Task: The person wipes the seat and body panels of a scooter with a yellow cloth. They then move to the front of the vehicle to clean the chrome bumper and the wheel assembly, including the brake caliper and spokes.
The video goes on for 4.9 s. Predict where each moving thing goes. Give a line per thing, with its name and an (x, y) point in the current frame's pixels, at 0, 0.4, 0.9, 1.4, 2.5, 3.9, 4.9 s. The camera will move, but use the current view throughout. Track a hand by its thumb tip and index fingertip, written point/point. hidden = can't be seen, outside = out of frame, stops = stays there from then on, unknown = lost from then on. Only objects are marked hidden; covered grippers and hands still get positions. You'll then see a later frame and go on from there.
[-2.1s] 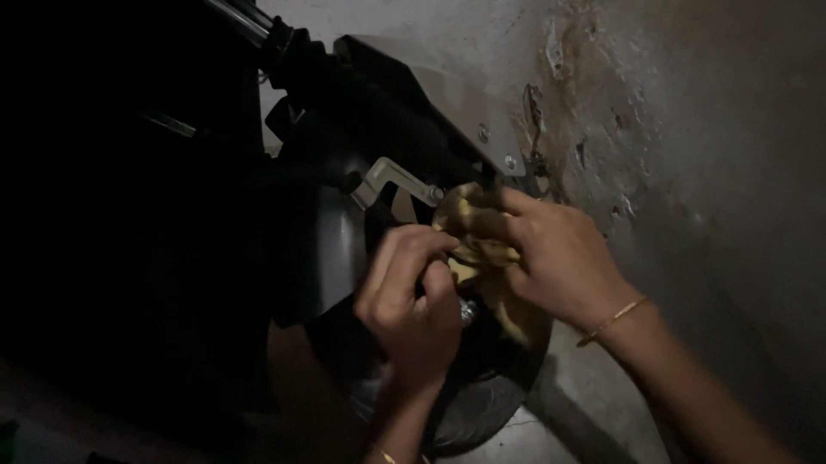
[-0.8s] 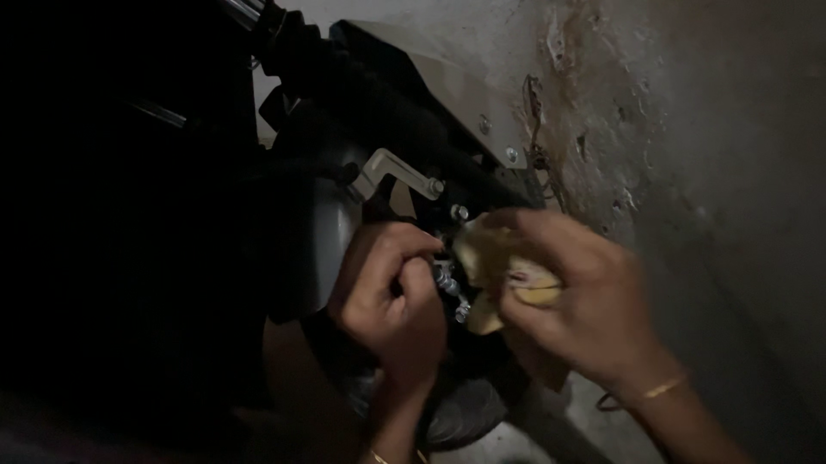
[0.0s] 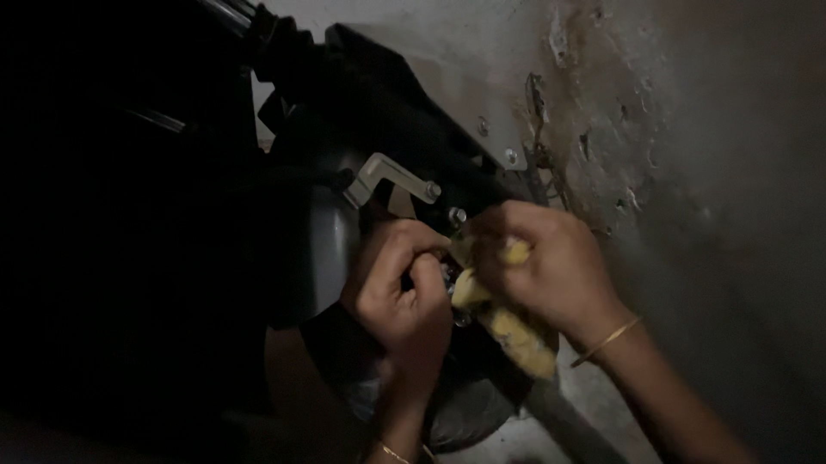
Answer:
yellow cloth: (501, 309) (526, 330) (542, 248) (526, 281) (515, 317) (494, 286) (541, 339)
left hand: (422, 249)/(441, 243) (401, 240)/(428, 238) (403, 237)/(431, 235) (474, 216)/(479, 215) (470, 226)/(479, 228) (415, 229)/(440, 223) (475, 226)/(492, 226)
right hand: (476, 256)/(468, 231) (518, 277)/(506, 259) (531, 236)/(523, 203) (513, 228)/(509, 213) (510, 282)/(509, 258) (457, 335)/(449, 295) (550, 311)/(550, 288)

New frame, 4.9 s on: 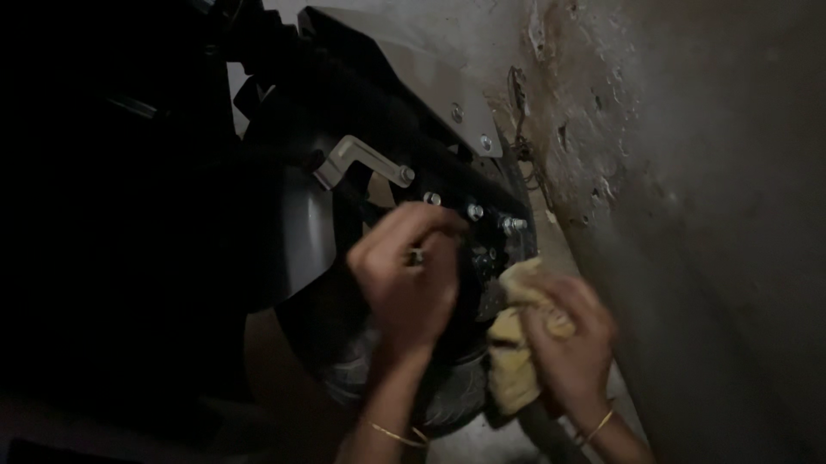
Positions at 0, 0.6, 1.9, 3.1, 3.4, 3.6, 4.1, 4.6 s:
yellow cloth: (519, 333) (547, 229) (530, 234) (529, 187) (517, 219) (537, 244) (552, 276) (517, 222)
left hand: (444, 220)/(462, 220) (534, 248)/(521, 193) (552, 302)/(553, 268) (489, 242)/(491, 220) (497, 237)/(488, 215) (496, 237)/(490, 233) (498, 235)/(492, 238) (507, 240)/(504, 219)
right hand: (527, 305)/(527, 281) (525, 214)/(528, 199) (529, 230)/(536, 208) (535, 192)/(540, 166) (508, 204)/(507, 175) (537, 210)/(523, 180) (551, 234)/(554, 211) (512, 233)/(515, 191)

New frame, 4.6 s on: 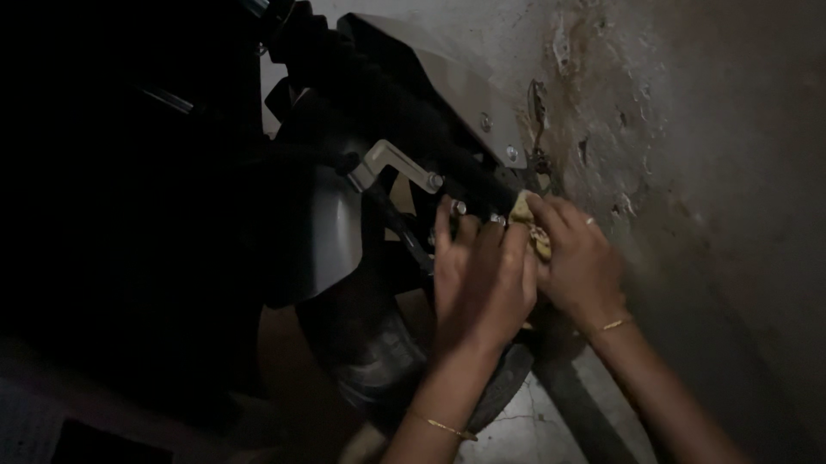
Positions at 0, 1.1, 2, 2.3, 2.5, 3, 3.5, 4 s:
yellow cloth: (533, 229) (544, 298) (496, 243) (495, 245) (513, 302) (537, 173) (497, 181) (531, 230)
left hand: (525, 246)/(523, 226) (516, 244)/(513, 244) (438, 245)/(419, 209) (434, 249)/(445, 210) (434, 255)/(451, 214) (470, 236)/(462, 193) (471, 188)/(462, 154) (468, 202)/(460, 160)
right hand: (527, 240)/(533, 199) (548, 222)/(537, 228) (488, 226)/(495, 201) (492, 210)/(508, 212) (508, 218)/(515, 221) (552, 116)/(570, 94) (502, 114)/(509, 104) (533, 172)/(551, 157)

